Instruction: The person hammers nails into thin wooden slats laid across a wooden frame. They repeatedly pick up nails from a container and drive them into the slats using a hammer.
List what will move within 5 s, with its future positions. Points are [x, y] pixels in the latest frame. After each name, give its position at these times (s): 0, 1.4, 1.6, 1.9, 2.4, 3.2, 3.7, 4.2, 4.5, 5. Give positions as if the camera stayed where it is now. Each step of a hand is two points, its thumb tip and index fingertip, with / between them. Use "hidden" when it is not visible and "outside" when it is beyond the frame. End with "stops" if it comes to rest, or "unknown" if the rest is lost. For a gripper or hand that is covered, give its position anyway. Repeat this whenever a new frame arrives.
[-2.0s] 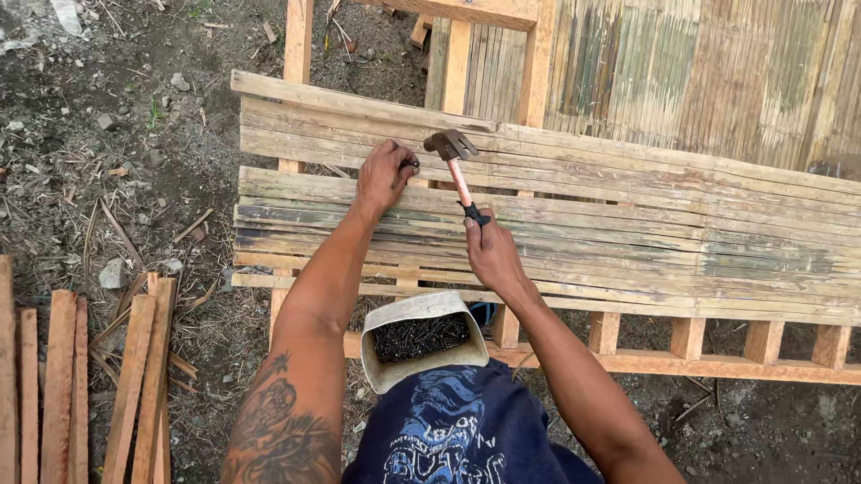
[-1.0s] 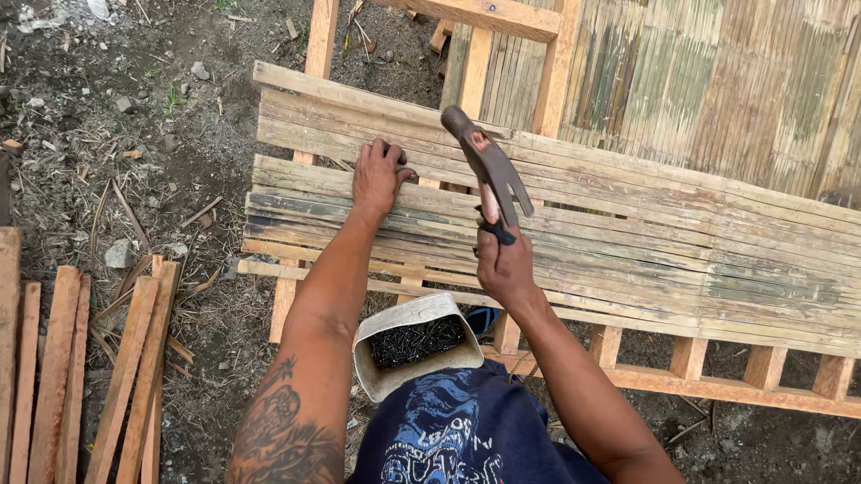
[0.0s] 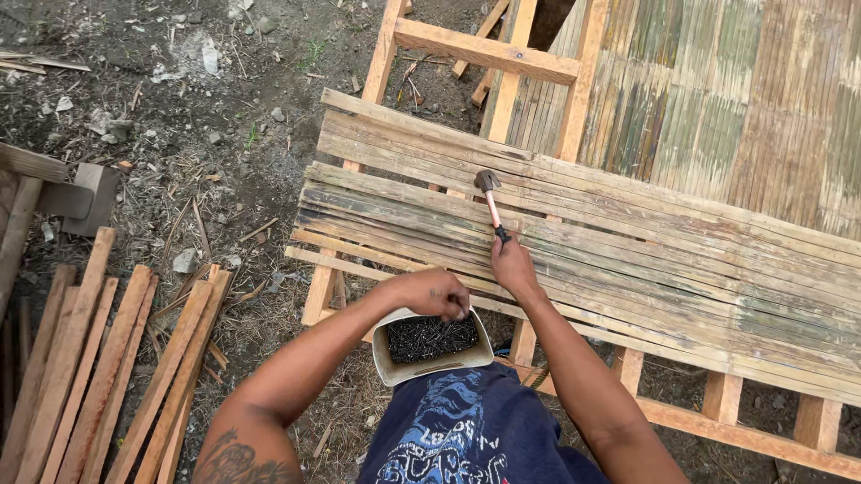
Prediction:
claw hammer with pink handle: [491, 203] [405, 163] [373, 145] [356, 150] [370, 150] [373, 160] [442, 190] [518, 240] [604, 290] [696, 325]
left hand: [458, 311]/[462, 309] [342, 154]/[340, 147] [345, 152]/[341, 147] [342, 153]/[339, 146] [324, 150]/[301, 143] [330, 146]/[315, 156] [435, 307]/[439, 306] [460, 351]/[458, 346] [547, 400]/[560, 399] [681, 289]/[687, 284]
right hand: [496, 238]/[504, 240] [421, 200]/[430, 205] [392, 183]/[396, 183] [380, 187]/[388, 186] [392, 182]/[402, 188] [394, 195]/[406, 196] [455, 225]/[464, 228] [524, 284]/[526, 288] [602, 329]/[601, 335] [686, 358]/[679, 366]

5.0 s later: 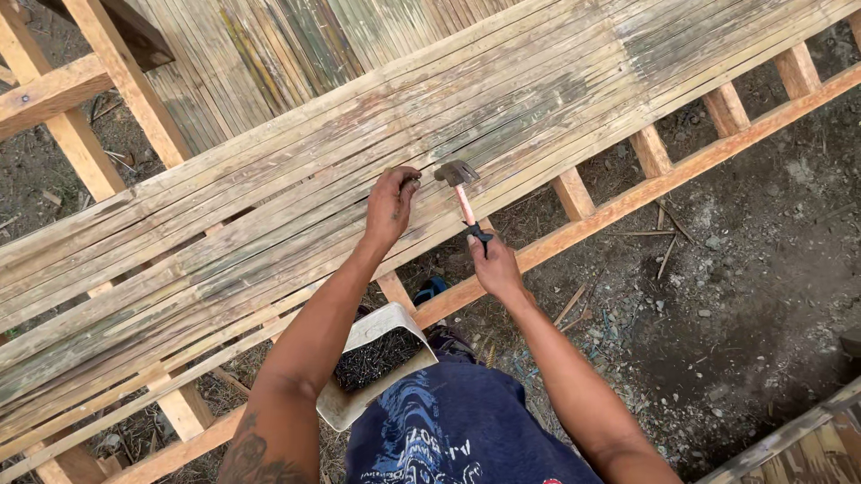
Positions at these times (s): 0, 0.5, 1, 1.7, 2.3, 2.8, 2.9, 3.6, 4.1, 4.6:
claw hammer with pink handle: [463, 199] [474, 142] [477, 159] [470, 140] [439, 170] [458, 140] [466, 117] [451, 135] [459, 144] [386, 208]
left hand: [415, 186]/[417, 176] [424, 137]/[426, 130] [364, 167]/[338, 138] [345, 184]/[319, 146] [333, 195]/[309, 183] [321, 187]/[309, 183] [320, 192]/[310, 187] [321, 191]/[310, 188] [318, 184]/[311, 180] [377, 345]/[382, 332]
right hand: [472, 236]/[479, 243] [481, 186]/[483, 190] [481, 197]/[484, 203] [468, 191]/[467, 199] [443, 206]/[448, 217] [464, 175]/[469, 183] [470, 165]/[473, 174] [455, 175]/[463, 183] [460, 186]/[470, 193] [403, 242]/[415, 242]

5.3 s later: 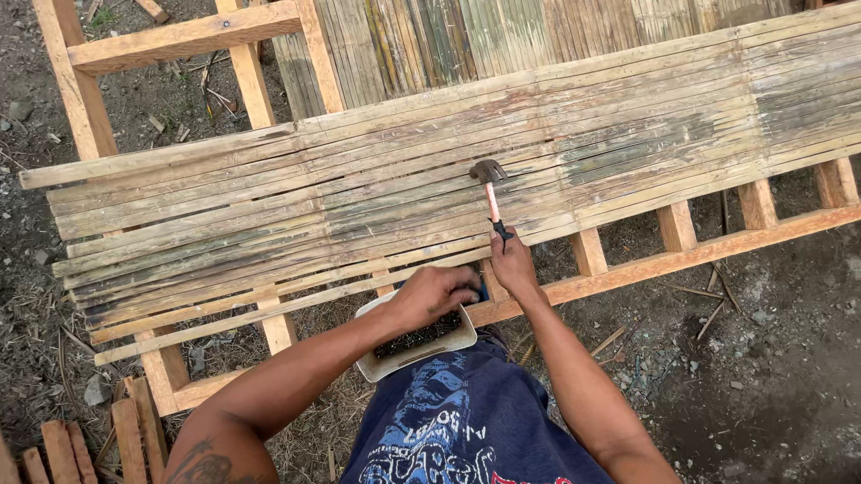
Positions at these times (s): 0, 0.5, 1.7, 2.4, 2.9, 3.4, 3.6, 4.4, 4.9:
claw hammer with pink handle: [491, 196] [490, 179] [474, 187] [492, 148] [528, 143] [453, 193] [428, 198] stops
left hand: [469, 298]/[470, 290] [453, 153]/[451, 146] [379, 183]/[353, 165] [375, 179]/[357, 167] [376, 181]/[356, 169] [384, 215]/[389, 209] [404, 331]/[413, 327] [403, 340]/[406, 327] [355, 205]/[359, 194]
right hand: [494, 231]/[498, 235] [491, 221]/[498, 225] [478, 225]/[483, 236] [491, 188]/[496, 199] [503, 190]/[504, 192] [463, 226]/[469, 231] [441, 231]/[451, 232] stops

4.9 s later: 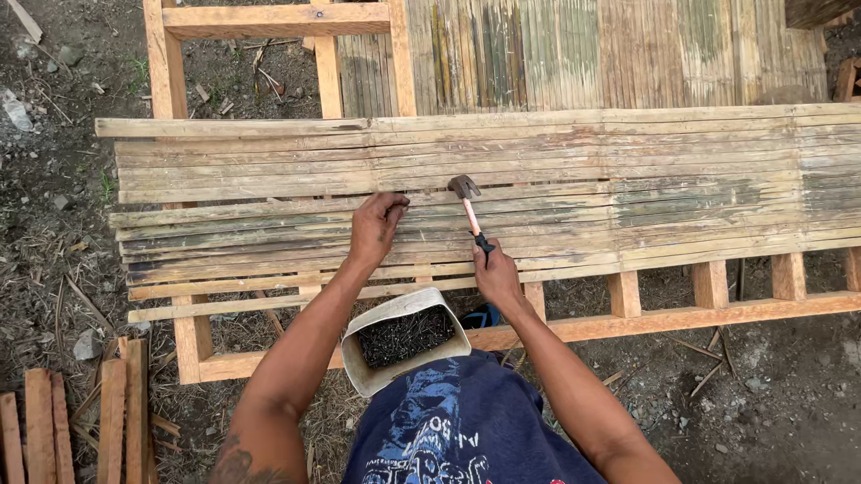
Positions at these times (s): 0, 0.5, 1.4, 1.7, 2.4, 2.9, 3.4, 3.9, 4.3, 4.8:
claw hammer with pink handle: [470, 211] [449, 200] [431, 184] [480, 237] [435, 195] [436, 198] [362, 207] [337, 201] [332, 199] [322, 187]
left hand: [403, 206]/[408, 197] [412, 186]/[410, 178] [387, 195]/[377, 149] [387, 195]/[377, 149] [438, 338]/[439, 326] [430, 344]/[428, 335] [350, 282]/[355, 271] [307, 186]/[302, 176] [315, 191]/[311, 181] [289, 195]/[272, 162]
right hand: [475, 247]/[482, 251] [455, 234]/[460, 235] [449, 218]/[454, 224] [453, 230]/[456, 230] [451, 228]/[456, 225] [450, 234]/[457, 237] [378, 243]/[392, 246] [353, 229]/[366, 236] [345, 228]/[358, 229] [338, 221]/[351, 226]

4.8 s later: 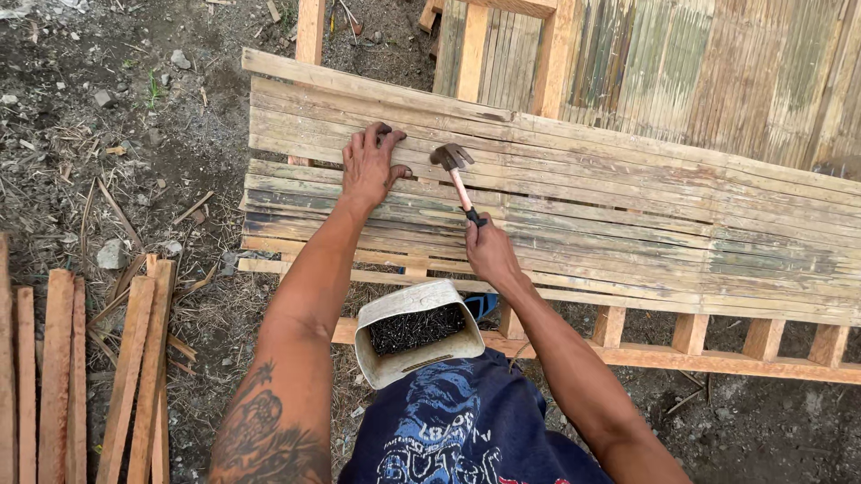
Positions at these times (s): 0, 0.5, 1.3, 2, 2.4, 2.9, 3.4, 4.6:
claw hammer with pink handle: [459, 183] [458, 175] [482, 201] [487, 212] [440, 206] [364, 165] [337, 161] [342, 150]
left hand: [407, 176]/[402, 138] [407, 177]/[401, 138] [456, 334]/[467, 337] [482, 356]/[491, 346] [350, 193]/[351, 182] [318, 157]/[311, 150] [318, 160]/[312, 153] [298, 164]/[284, 159]
right hand: [468, 223]/[475, 229] [469, 217]/[476, 218] [488, 237]/[495, 238] [498, 250]/[504, 250] [457, 243]/[466, 242] [391, 209]/[395, 204] [370, 197]/[383, 200] [372, 202]/[375, 197]

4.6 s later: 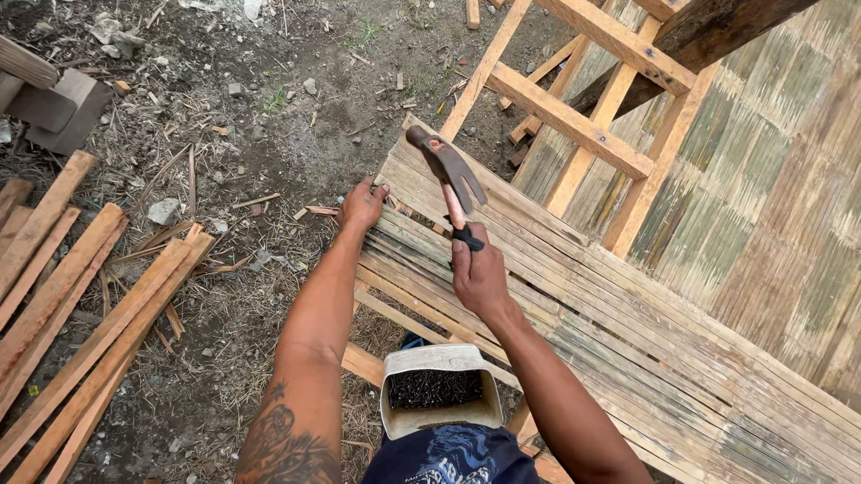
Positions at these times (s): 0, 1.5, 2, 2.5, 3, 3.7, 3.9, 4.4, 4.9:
claw hammer with pink handle: [452, 196] [560, 333] [644, 431] outside [709, 481] [736, 438] [762, 444] [704, 442] [728, 457]
left hand: [386, 190]/[373, 181] [476, 418]/[481, 412] outside [710, 463]/[715, 457] [733, 403]/[734, 399] [697, 392]/[702, 387] [697, 385]/[716, 376] [649, 376]/[643, 352] [659, 369]/[661, 349]
right hand: [460, 248]/[460, 244] [553, 370]/[549, 380] [635, 467]/[624, 469] outside outside [730, 469]/[721, 472] [742, 481]/[731, 480] [689, 469]/[676, 467] outside

